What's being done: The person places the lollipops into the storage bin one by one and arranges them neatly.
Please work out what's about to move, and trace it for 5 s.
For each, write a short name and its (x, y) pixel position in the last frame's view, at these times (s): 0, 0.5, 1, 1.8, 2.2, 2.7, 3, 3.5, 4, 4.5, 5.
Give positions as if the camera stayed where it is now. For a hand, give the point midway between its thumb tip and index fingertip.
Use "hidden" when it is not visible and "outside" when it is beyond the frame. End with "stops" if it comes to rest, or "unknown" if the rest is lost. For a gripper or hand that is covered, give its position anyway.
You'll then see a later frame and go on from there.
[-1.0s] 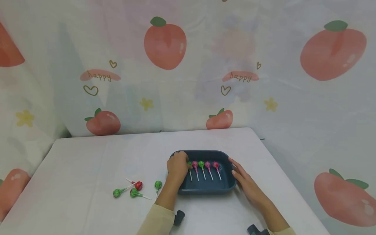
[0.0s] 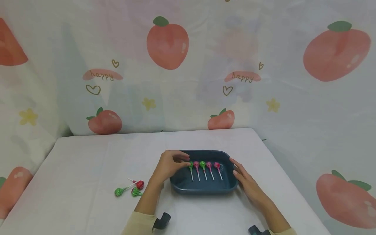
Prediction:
red lollipop: (139, 185) (139, 185) (139, 185) (139, 185) (139, 185) (139, 185) (141, 181) (139, 181) (142, 169) (152, 164) (165, 159)
left hand: (196, 160) (186, 161) (174, 162) (154, 172) (148, 176) (151, 182) (151, 180) (150, 178) (150, 167) (161, 161) (173, 155)

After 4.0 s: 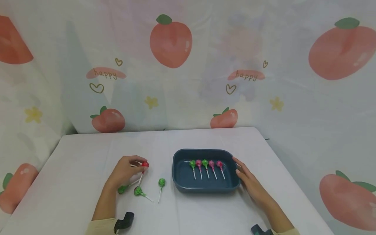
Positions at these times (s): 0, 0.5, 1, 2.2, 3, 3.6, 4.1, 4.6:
red lollipop: (145, 168) (155, 163) (167, 158) (187, 160) stops
left hand: (153, 165) (164, 159) (176, 154) (195, 156) (194, 157) stops

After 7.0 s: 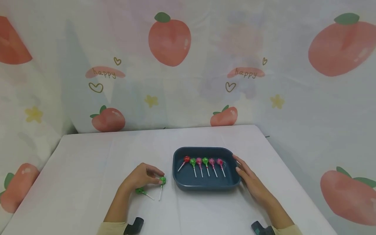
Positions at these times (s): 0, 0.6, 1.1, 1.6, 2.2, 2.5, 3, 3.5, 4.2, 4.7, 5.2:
green lollipop: (162, 183) (163, 184) (160, 178) (159, 168) (173, 162) (181, 162) (197, 163) (212, 168) (217, 171) (219, 172) (219, 173)
left hand: (170, 179) (170, 180) (168, 174) (166, 165) (180, 159) (188, 158) (205, 159) (219, 164) (225, 166) (226, 168) (226, 170)

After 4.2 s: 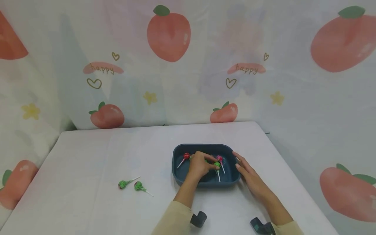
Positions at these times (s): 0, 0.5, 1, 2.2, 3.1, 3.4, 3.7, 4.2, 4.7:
green lollipop: (125, 183) (125, 183) (125, 183) (125, 183) (125, 183) (125, 183) (125, 183) (121, 185) (117, 186)
left hand: (225, 164) (226, 165) (226, 167) (226, 163) (208, 166) (201, 169) (180, 173) (157, 177) (135, 174)

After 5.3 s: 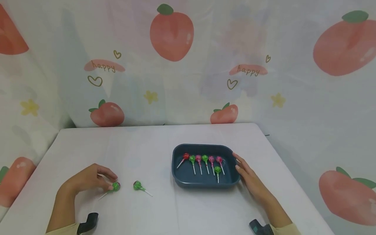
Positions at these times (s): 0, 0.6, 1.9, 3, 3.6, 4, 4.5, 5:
green lollipop: (115, 187) (116, 187) (117, 183) (140, 169) (158, 163) (167, 160) (176, 160) (186, 159)
left hand: (122, 183) (127, 186) (127, 181) (148, 165) (166, 159) (175, 157) (184, 156) (194, 155)

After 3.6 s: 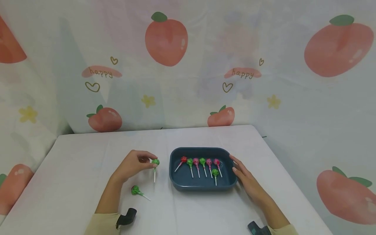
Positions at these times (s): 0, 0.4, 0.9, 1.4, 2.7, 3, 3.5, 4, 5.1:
green lollipop: (155, 166) (164, 163) (173, 163) (182, 161) (207, 169) (208, 171) stops
left hand: (164, 162) (172, 160) (182, 159) (191, 158) (216, 166) (216, 168) stops

